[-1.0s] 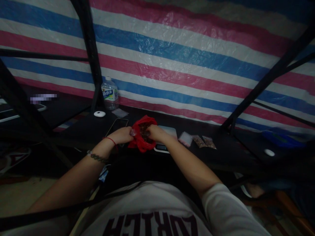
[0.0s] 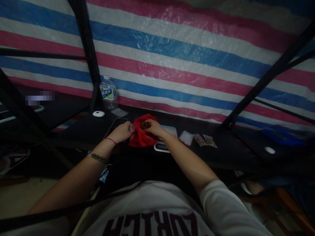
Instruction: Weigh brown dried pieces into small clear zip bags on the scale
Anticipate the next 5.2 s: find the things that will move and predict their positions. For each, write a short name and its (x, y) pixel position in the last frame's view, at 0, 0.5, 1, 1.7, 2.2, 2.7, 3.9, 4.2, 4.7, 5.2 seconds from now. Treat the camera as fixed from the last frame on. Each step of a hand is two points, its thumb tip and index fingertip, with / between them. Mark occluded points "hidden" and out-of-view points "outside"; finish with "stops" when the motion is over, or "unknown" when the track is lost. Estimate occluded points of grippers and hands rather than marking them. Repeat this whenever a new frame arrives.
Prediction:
small clear measuring cup: (145, 125) (150, 125) (154, 124) (170, 132) (170, 132) (170, 132) (170, 132) (170, 131) (170, 129) (167, 131)
small clear zip bag: (131, 128) (129, 122) (131, 122) (152, 141) (160, 151) (155, 127) (148, 125) (151, 126) (154, 130) (157, 132)
left hand: (132, 131)/(132, 130) (133, 126)/(130, 123) (135, 126)/(133, 121) (161, 149)/(159, 134) (160, 154)/(165, 143) (159, 133)/(157, 120) (154, 126)/(150, 125) (159, 131)/(154, 125) (161, 135)/(157, 129) (165, 139)/(161, 130)
right hand: (144, 131)/(142, 126) (149, 130)/(149, 124) (152, 129)/(152, 123) (174, 129)/(175, 123) (157, 153)/(157, 154) (181, 125)/(178, 127) (174, 126)/(172, 126) (168, 133)/(170, 128) (167, 132)/(169, 126) (165, 136)/(163, 127)

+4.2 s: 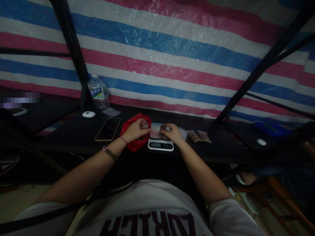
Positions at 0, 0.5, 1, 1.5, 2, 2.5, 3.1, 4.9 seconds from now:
small clear measuring cup: (163, 129) (163, 126) (158, 129) (160, 126) (147, 129) (138, 126) stops
small clear zip bag: (144, 125) (147, 128) (150, 130) (151, 128) (121, 115) (122, 126) stops
left hand: (152, 130)/(147, 123) (154, 133)/(150, 127) (158, 137)/(154, 128) (159, 134)/(156, 126) (127, 116)/(125, 115) (130, 123)/(128, 125) (130, 122)/(128, 122) (129, 120)/(128, 120)
right hand: (162, 131)/(164, 126) (161, 130)/(163, 124) (158, 134)/(155, 125) (159, 132)/(160, 117) (149, 133)/(146, 126) (141, 128)/(138, 127) (138, 130)/(134, 125) (136, 128)/(132, 127)

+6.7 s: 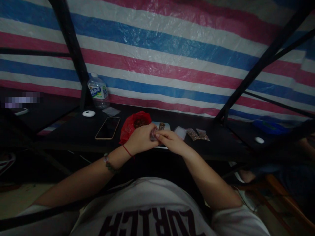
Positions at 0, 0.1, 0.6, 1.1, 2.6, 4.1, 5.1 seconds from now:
small clear zip bag: (154, 134) (155, 138) (157, 135) (154, 130) (153, 132) (145, 133) (161, 133)
left hand: (158, 141)/(157, 134) (158, 143)/(158, 136) (151, 141)/(160, 128) (159, 136)/(157, 126) (160, 138)/(157, 130) (148, 121)/(154, 125) (164, 142)/(165, 136)
right hand: (156, 136)/(153, 140) (155, 138)/(154, 143) (159, 140)/(156, 133) (161, 124)/(157, 125) (159, 134)/(159, 127) (163, 130)/(160, 125) (169, 129)/(167, 125)

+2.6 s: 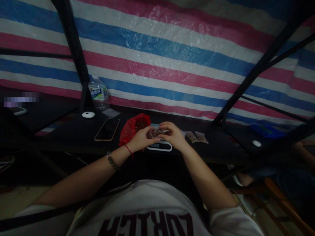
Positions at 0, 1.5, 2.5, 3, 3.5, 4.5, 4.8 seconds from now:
small clear zip bag: (153, 134) (145, 135) (161, 135) (161, 139) (157, 137) (158, 141) (158, 140)
left hand: (160, 140)/(157, 132) (148, 124)/(154, 127) (163, 144)/(165, 138) (158, 134)/(157, 133) (154, 131)/(152, 133) (156, 134)/(155, 135) (156, 134)/(155, 134)
right hand: (159, 136)/(159, 129) (162, 132)/(160, 127) (169, 132)/(167, 127) (164, 132)/(165, 136) (163, 132)/(163, 132) (159, 135)/(160, 136) (159, 134)/(161, 134)

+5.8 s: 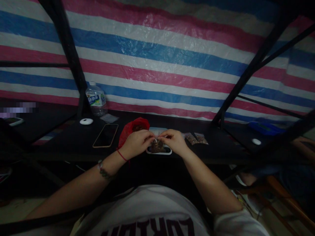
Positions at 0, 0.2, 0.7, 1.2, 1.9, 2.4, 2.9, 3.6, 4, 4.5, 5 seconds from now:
small clear zip bag: (157, 144) (158, 142) (164, 136) (201, 133) (196, 135) stops
small clear zip bag: hidden hidden hidden (178, 137) (177, 136) (176, 136) (176, 138) (161, 134) (158, 136) (157, 132) (154, 141)
left hand: (153, 138)/(153, 139) (150, 135)/(150, 136) (151, 134)/(152, 133) (137, 134)/(143, 135) (140, 141)/(140, 139) (137, 132)/(142, 132) (139, 133)/(143, 134) (151, 138)/(151, 125) (153, 137)/(151, 138) (150, 132)/(147, 132) (159, 152)/(156, 152)
right hand: (159, 138)/(159, 138) (161, 135)/(163, 136) (165, 138)/(164, 131) (202, 128)/(204, 130) (165, 135)/(165, 126) (174, 139)/(174, 138) (174, 140)/(176, 143) (172, 130)/(169, 130) (163, 139)/(163, 142) (161, 138)/(163, 142) (155, 147)/(158, 149)

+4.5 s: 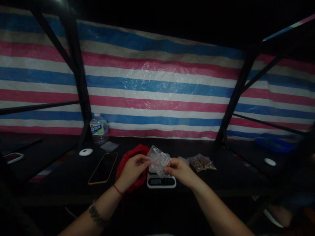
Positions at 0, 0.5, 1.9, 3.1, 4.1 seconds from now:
small clear zip bag: (158, 161) (156, 172) (157, 167) (156, 177) (126, 156)
left hand: (150, 161)/(148, 161) (162, 186)/(158, 187) (150, 173)/(149, 181) (159, 183)/(158, 167) (130, 160)/(128, 152)
right hand: (162, 169)/(165, 173) (156, 180)/(160, 182) (164, 170)/(166, 176) (155, 178)/(153, 174) (158, 164)/(158, 156)

